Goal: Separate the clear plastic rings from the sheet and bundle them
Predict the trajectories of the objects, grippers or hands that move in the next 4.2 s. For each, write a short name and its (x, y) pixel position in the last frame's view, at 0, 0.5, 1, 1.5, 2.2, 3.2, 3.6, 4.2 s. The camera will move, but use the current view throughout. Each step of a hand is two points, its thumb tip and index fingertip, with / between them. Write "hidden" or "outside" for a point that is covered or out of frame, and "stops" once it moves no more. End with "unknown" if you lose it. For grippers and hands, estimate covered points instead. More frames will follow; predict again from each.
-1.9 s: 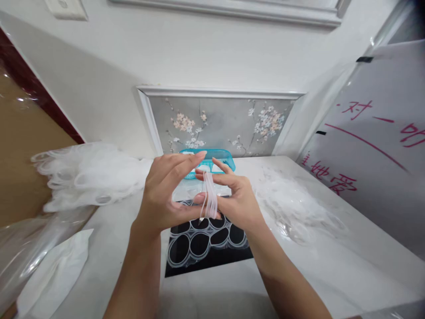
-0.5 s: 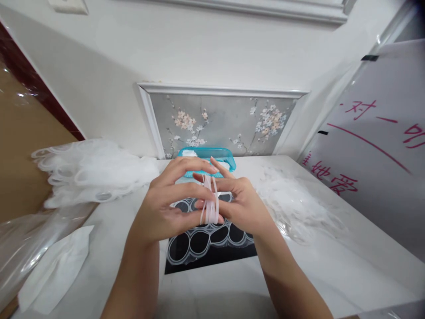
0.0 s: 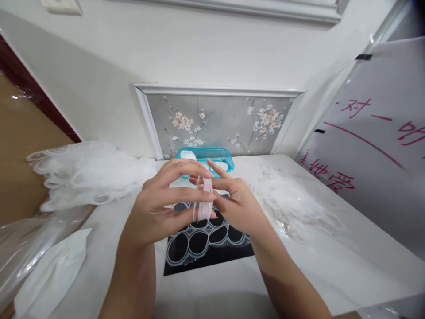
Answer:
bundle of clear plastic rings: (205, 198) (195, 205) (215, 191) (208, 184) (206, 183) (208, 179) (209, 173) (214, 171)
left hand: (214, 209)/(219, 205) (197, 187)/(206, 191) (206, 193)/(205, 195) (203, 187)/(207, 176) (204, 186)/(208, 193) (208, 186)/(209, 188) (201, 178)/(203, 184) (212, 191)/(214, 187)
right hand: (202, 192)/(188, 198) (190, 214)/(188, 229) (204, 185)/(193, 187) (193, 195)/(190, 166) (197, 196)/(192, 162) (200, 190)/(196, 159) (202, 181)/(201, 159) (214, 170)/(207, 159)

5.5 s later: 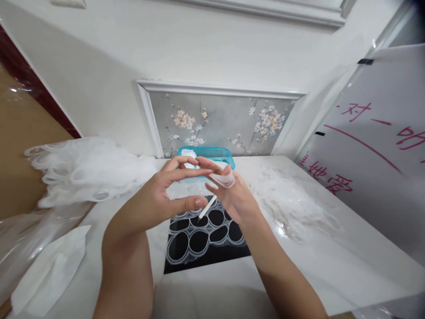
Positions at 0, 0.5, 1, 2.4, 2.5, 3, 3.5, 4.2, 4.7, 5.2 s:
bundle of clear plastic rings: (223, 180) (218, 178) (221, 180) (225, 187) (225, 187) (223, 188) (224, 191) (220, 193) (218, 194) (215, 195)
left hand: (207, 202)/(213, 172) (213, 192)/(212, 174) (208, 191)/(211, 189) (205, 186)/(217, 191) (204, 183)/(216, 189) (202, 183)/(211, 190) (201, 185)/(210, 191) (195, 184)/(208, 192) (192, 190)/(206, 186) (185, 190)/(200, 181)
right hand: (218, 167)/(198, 158) (231, 162)/(185, 169) (241, 160)/(192, 169) (239, 163)/(198, 184) (239, 163)/(198, 184) (235, 163)/(193, 183) (238, 163)/(193, 188) (236, 165)/(188, 189) (235, 167)/(190, 191) (234, 167)/(185, 191)

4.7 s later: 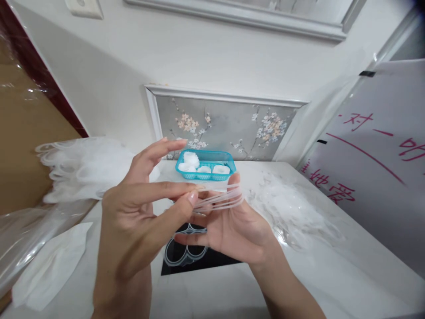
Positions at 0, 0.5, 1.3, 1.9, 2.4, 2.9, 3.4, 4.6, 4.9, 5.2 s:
bundle of clear plastic rings: (218, 196) (216, 197) (212, 189) (213, 191) (209, 195) (209, 186) (223, 178) (202, 172) stops
left hand: (194, 191)/(207, 187) (188, 191)/(203, 183) (210, 207)/(208, 203) (205, 197)/(211, 206) (198, 198)/(207, 204) (204, 194)/(208, 195) (212, 189)/(215, 193) (178, 185)/(176, 176) unknown
right hand: (236, 171)/(192, 192) (234, 171)/(187, 191) (197, 202)/(206, 163) (190, 208)/(205, 161) unknown

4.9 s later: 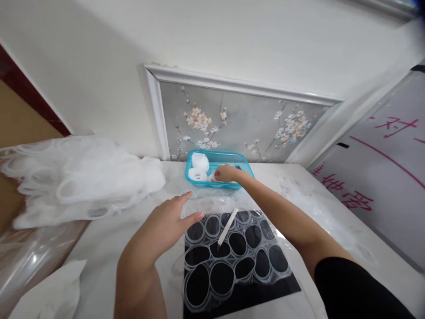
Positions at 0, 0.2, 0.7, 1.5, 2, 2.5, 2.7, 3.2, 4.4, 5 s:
clear plastic sheet of ring cutouts: (231, 245) (231, 245) (231, 245) (234, 248) (239, 269) (231, 252) (230, 249) (234, 248) (236, 235) (252, 247)
white tweezers: (227, 228) (227, 228) (225, 231) (322, 302) outside (312, 275) (296, 263) (291, 230) (297, 256) (367, 281)
right hand: (214, 180)/(216, 179) (217, 177)/(216, 178) (233, 225)/(228, 220) (301, 278)/(302, 279) outside (287, 259)/(295, 262) (275, 251)/(285, 253) (270, 221)/(278, 220) (283, 237)/(285, 241) (322, 250)/(337, 256)

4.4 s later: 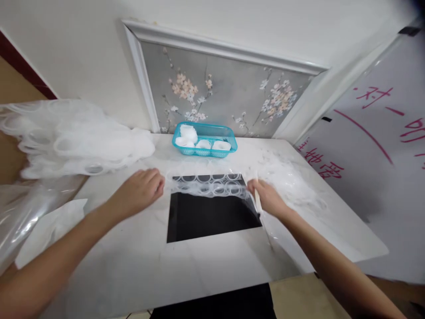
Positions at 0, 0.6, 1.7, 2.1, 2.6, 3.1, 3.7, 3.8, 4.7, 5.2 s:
clear plastic sheet of ring cutouts: (209, 183) (214, 184) (209, 200) stops
white tweezers: (257, 199) (294, 201) (221, 182) (193, 181) (188, 183) (187, 190) (209, 188) (210, 188) (225, 168) (234, 152)
left hand: (162, 182)/(159, 186) (169, 199)/(166, 201) (185, 235)/(180, 212) (186, 238)/(173, 208) (185, 236)/(174, 210) (181, 238)/(173, 212) (191, 238)/(188, 211) (190, 238)/(188, 211) (188, 249)/(189, 213) (191, 233)/(186, 213)
right hand: (250, 189)/(252, 192) (273, 190)/(283, 193) (212, 192)/(213, 178) (181, 196)/(183, 195) (174, 200)/(178, 198) (182, 180)/(178, 183) (193, 200)/(195, 201) (193, 200)/(194, 201) (211, 176)/(207, 178) (219, 158)/(216, 162)

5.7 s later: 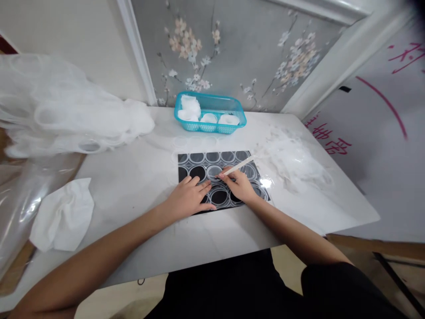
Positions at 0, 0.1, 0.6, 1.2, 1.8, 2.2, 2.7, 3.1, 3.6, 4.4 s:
white tweezers: (238, 166) (238, 166) (237, 169) (277, 141) (252, 170) (250, 172) (249, 171) (236, 179) (262, 171) (255, 185)
left hand: (215, 207)/(212, 186) (215, 207)/(212, 186) (215, 209)/(212, 186) (215, 207)/(211, 188) (235, 204)/(227, 187) (231, 196)/(229, 175) (232, 198)/(231, 184) (232, 200)/(230, 189) (255, 201)/(248, 182) (254, 205)/(246, 186)
right hand: (220, 175)/(219, 176) (220, 175)/(218, 176) (220, 177)/(216, 178) (251, 144)/(245, 147) (238, 173)/(235, 176) (237, 177)/(233, 177) (237, 174)/(234, 174) (243, 169)/(236, 170) (255, 172)/(252, 179) (251, 178)/(245, 179)

